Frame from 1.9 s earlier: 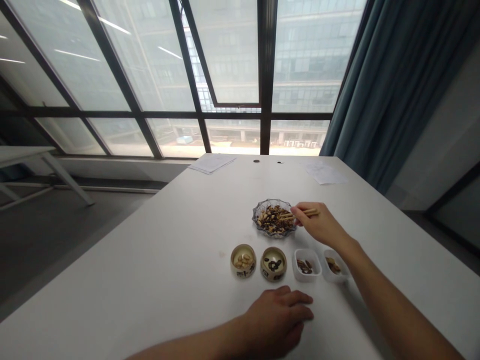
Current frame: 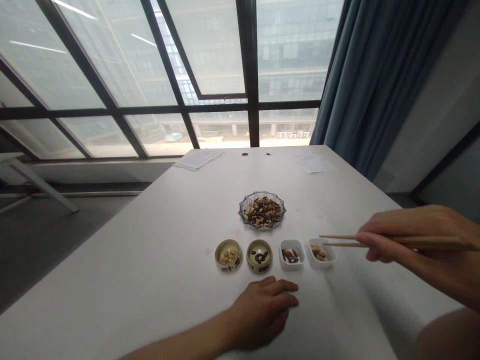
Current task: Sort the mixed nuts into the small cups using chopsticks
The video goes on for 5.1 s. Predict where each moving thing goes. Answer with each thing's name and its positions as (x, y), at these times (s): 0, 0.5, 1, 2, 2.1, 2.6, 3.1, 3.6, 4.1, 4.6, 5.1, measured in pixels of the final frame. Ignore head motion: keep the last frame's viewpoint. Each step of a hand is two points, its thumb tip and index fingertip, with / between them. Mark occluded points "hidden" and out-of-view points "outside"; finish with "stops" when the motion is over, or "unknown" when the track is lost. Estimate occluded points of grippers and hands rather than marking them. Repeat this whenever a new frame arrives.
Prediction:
pair of wooden chopsticks: (390, 242) (343, 198) (294, 203) (287, 204) (289, 203) (357, 210) (328, 233) (330, 203) (322, 201) (316, 198) (289, 203)
dark brown nut: hidden hidden hidden hidden hidden (278, 215) (288, 249) hidden hidden hidden hidden
left hand: (284, 314)/(298, 310) (283, 314)/(299, 310) (285, 316)/(299, 311) (285, 315)/(299, 310) (285, 315)/(299, 311) (285, 315)/(300, 311) (285, 315)/(299, 310) (284, 315)/(300, 310) (286, 316)/(297, 313) (243, 255)/(239, 225) (235, 280)/(224, 230)
right hand: (359, 237)/(367, 256) (322, 191)/(317, 198) (285, 198)/(286, 209) (283, 192)/(288, 211) (284, 190)/(290, 210) (330, 189)/(327, 213) (304, 227)/(326, 254) (308, 193)/(310, 209) (302, 190)/(303, 205) (301, 187)/(299, 202) (282, 195)/(282, 208)

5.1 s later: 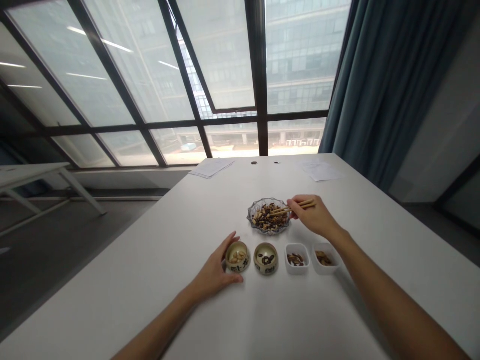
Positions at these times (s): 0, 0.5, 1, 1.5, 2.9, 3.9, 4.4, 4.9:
pair of wooden chopsticks: (294, 208) (286, 212) (286, 213) (287, 212) (287, 213) (287, 218) (268, 253) (292, 213)
pale nut: hidden hidden hidden hidden hidden (253, 214) (230, 256) hidden
left hand: (243, 279)/(235, 233) (246, 275)/(236, 236) (246, 276)/(238, 237) (237, 262)/(232, 235) (236, 256)/(234, 237) (245, 273)/(239, 243) stops
right hand: (287, 201)/(288, 213) (280, 207)/(284, 220) (279, 206)/(284, 220) (280, 206)/(282, 217) (280, 205)/(286, 220) (281, 210)/(283, 228) (256, 249)/(267, 270) (283, 206)/(280, 211)

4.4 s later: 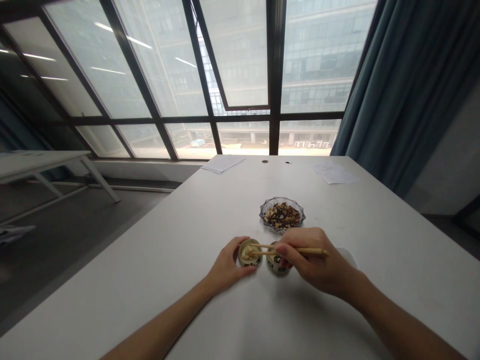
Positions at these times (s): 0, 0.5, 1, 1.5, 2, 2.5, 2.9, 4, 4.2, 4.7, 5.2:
pair of wooden chopsticks: (288, 250) (314, 211) (302, 208) (294, 214) (297, 211) (297, 211) (297, 213) (300, 212) (302, 221) (295, 248) (318, 201)
pale nut: hidden hidden hidden hidden hidden hidden hidden (273, 206) (263, 208) hidden hidden
left hand: (256, 268)/(251, 240) (256, 268)/(251, 240) (254, 268)/(250, 234) (251, 256)/(251, 235) (246, 250)/(250, 236) (247, 250)/(250, 236) (247, 250)/(250, 235) (255, 267)/(250, 235) stops
right hand: (276, 245)/(286, 267) (306, 204)/(301, 209) (297, 204)/(296, 214) (289, 210)/(288, 217) (293, 206)/(290, 212) (293, 206)/(291, 214) (292, 207)/(292, 215) (294, 207)/(293, 217) (294, 220)/(290, 226) (286, 252)/(280, 257) (312, 196)/(306, 200)

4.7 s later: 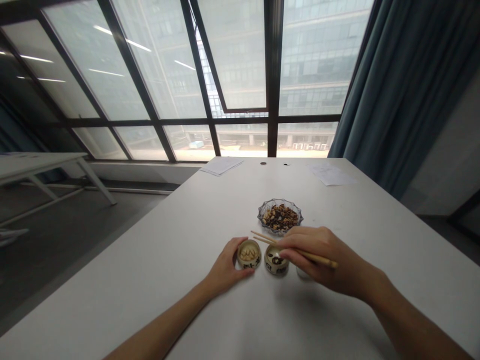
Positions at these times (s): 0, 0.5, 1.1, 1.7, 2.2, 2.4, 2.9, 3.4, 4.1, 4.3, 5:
pair of wooden chopsticks: (293, 250) (315, 203) (297, 213) (308, 206) (295, 239) (292, 243) (309, 224) (321, 202) (304, 217) (301, 219) (322, 209)
pale nut: hidden hidden hidden (272, 202) (249, 239) (251, 244) hidden hidden hidden hidden hidden
right hand: (284, 254)/(277, 259) (309, 198)/(304, 202) (292, 204)/(290, 214) (305, 194)/(300, 202) (285, 229)/(280, 244) (281, 232)/(282, 253) (299, 214)/(293, 221) (313, 192)/(311, 202) (297, 213)/(299, 225) (294, 216)/(296, 226) (312, 203)/(314, 218)

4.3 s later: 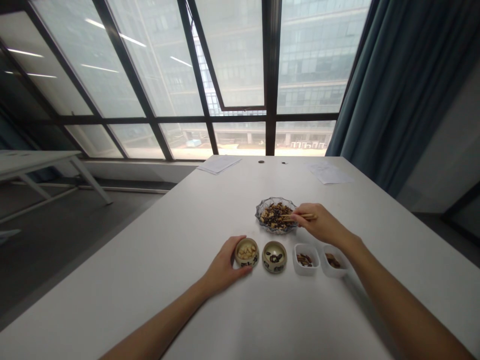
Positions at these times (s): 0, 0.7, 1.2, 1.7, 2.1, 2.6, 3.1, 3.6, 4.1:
pair of wooden chopsticks: (299, 217) (320, 207) (440, 278) (420, 284) (406, 238) (294, 208) (285, 211) stops
tan nut piece: hidden (289, 205) (333, 234) hidden hidden hidden hidden hidden hidden
right hand: (291, 215)/(294, 225) (309, 201)/(311, 216) (417, 271)/(410, 279) (409, 277)/(405, 293) (391, 226)/(379, 230) (289, 198)/(288, 209) (280, 201)/(279, 212) (280, 204)/(280, 215) (283, 203)/(284, 215)

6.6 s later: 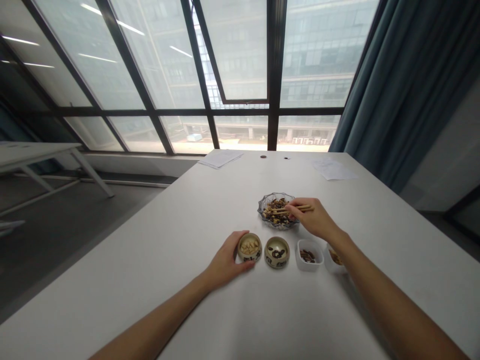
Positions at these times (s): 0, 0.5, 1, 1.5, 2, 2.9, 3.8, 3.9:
pair of wooden chopsticks: (294, 209) (287, 212) (295, 206) (381, 222) (446, 291) (332, 209) (324, 196) (325, 196)
tan nut piece: hidden hidden hidden (314, 199) (348, 241) hidden hidden hidden
right hand: (286, 207)/(284, 213) (282, 211)/(283, 219) (288, 202)/(290, 213) (366, 221)/(360, 224) (424, 291)/(414, 284) (324, 199)/(322, 208) (320, 183)/(319, 197) (321, 184)/(320, 197)

